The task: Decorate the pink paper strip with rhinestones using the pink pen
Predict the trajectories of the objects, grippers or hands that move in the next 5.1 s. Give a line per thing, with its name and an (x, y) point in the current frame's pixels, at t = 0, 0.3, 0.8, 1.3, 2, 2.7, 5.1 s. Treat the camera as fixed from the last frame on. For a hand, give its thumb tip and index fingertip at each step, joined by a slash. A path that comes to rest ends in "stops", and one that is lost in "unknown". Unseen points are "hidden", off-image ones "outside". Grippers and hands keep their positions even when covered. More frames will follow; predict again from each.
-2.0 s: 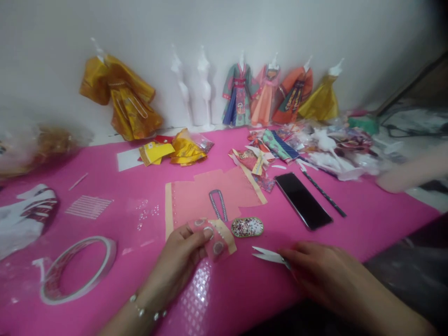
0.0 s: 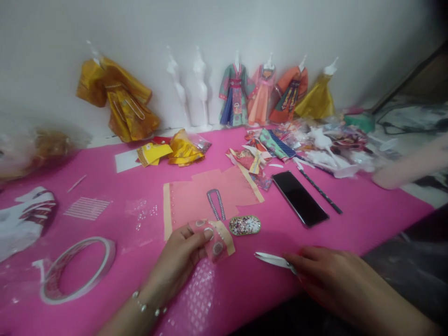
pink patterned paper strip: (214, 239) (214, 239) (214, 238) (213, 238) (210, 238) (210, 238) (208, 231)
red-handled scissors: (291, 268) (291, 268) (290, 268) (265, 256) (257, 254) (256, 254) hidden
left hand: (216, 231)/(216, 248) (216, 230)/(215, 249) (217, 230)/(216, 246) (217, 231)/(220, 244) (220, 234)/(225, 244) (219, 233)/(224, 246) (205, 228)/(208, 227)
right hand: (306, 276)/(289, 271) (306, 274)/(284, 267) (307, 273)/(283, 264) (279, 265)/(262, 255) (272, 261)/(252, 250) (274, 259)/(252, 250) unknown

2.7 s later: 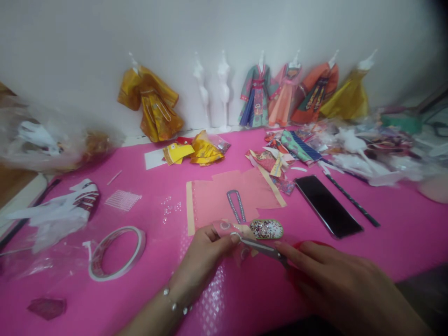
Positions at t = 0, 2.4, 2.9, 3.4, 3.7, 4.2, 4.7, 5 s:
pink patterned paper strip: (234, 237) (234, 230) (230, 223) (231, 226) (244, 234) outside outside outside
red-handled scissors: (283, 259) hidden (318, 241) (318, 244) (363, 283) stops
left hand: (244, 233)/(249, 246) (230, 227)/(233, 225) (223, 222)/(227, 223) (222, 225)/(226, 225) (239, 237)/(241, 238) (236, 315)/(260, 297) outside/(264, 329) outside

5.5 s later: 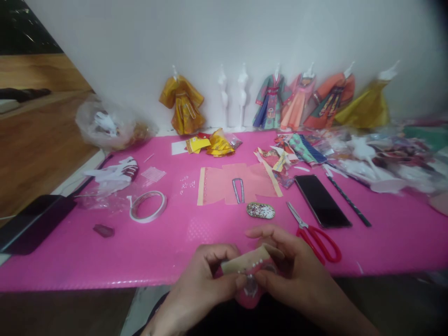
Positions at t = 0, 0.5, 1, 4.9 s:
right hand: (250, 279)/(244, 239) (246, 274)/(246, 233) (246, 273)/(247, 234) (338, 185)/(329, 176)

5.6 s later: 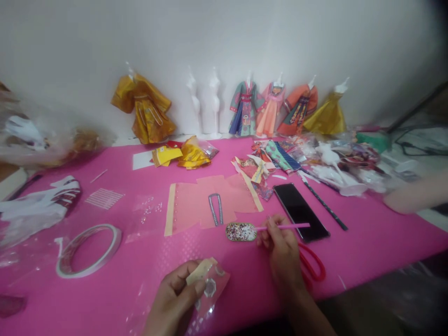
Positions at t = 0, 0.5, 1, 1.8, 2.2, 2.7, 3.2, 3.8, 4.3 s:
pink pen: (282, 227) (282, 216) (277, 216) (275, 231) (276, 227) (279, 222) (260, 222) stops
left hand: (209, 277)/(208, 281) (208, 276)/(208, 279) (210, 276)/(208, 277) (211, 278)/(210, 276) (211, 277)/(209, 279) (208, 280)/(210, 273) (209, 279)/(213, 269) (210, 278)/(213, 274) (209, 277)/(211, 277)
right hand: (269, 219)/(269, 227) (262, 218)/(261, 222) (260, 220)/(260, 226) (256, 225)/(249, 227) (259, 222)/(253, 222) (261, 220)/(252, 221) (252, 223)/(248, 227) stops

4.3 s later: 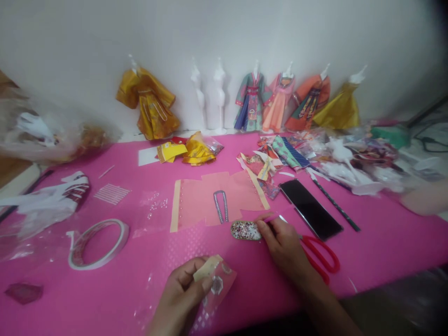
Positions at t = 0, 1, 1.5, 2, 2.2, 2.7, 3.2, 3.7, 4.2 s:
pink patterned paper strip: (216, 282) (232, 315) (233, 315) (234, 312) (234, 313) (233, 316) (230, 308) (243, 308) (243, 314)
pink pen: (267, 220) (299, 303) (303, 307) (301, 302) (301, 303) (307, 298) (303, 320) (316, 320) (313, 316)
left hand: (215, 275)/(217, 274) (235, 310)/(232, 320) (235, 309)/(229, 323) (238, 311)/(235, 318) (237, 305)/(235, 318) (233, 311)/(231, 311) (232, 304)/(231, 300) (242, 306)/(244, 303) (236, 290)/(249, 290)
right hand: (260, 221)/(256, 226) (262, 314)/(251, 316) (254, 325)/(249, 329) (251, 320)/(245, 322) (251, 323)/(246, 330) (275, 299)/(264, 303) (247, 310)/(259, 299) (254, 305)/(269, 297) (251, 303)/(269, 296)

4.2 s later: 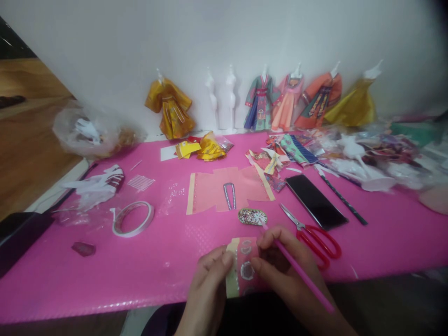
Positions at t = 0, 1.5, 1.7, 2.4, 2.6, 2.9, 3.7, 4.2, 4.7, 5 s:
pink patterned paper strip: (243, 266) (242, 264) (244, 265) (210, 241) (184, 231) (180, 240) (219, 262) (227, 265) (244, 265) (246, 266)
pink pen: (298, 269) (298, 264) (298, 264) (311, 250) (304, 253) (248, 282) (273, 234) (288, 252) (289, 264) (289, 265)
left hand: (239, 250)/(249, 251) (251, 255)/(254, 257) (252, 256)/(255, 252) (214, 227)/(215, 227) (175, 217)/(176, 219) (174, 228)/(173, 229) (213, 244)/(215, 253) (228, 251)/(232, 255) (252, 265)/(253, 249) (254, 272)/(253, 252)
right hand: (250, 258)/(264, 254) (252, 254)/(263, 252) (249, 255)/(264, 252) (273, 229)/(269, 231) (277, 227)/(268, 230) (243, 264)/(227, 260) (256, 218)/(257, 222) (254, 233)/(265, 239) (248, 251)/(268, 254) (248, 259)/(269, 255)

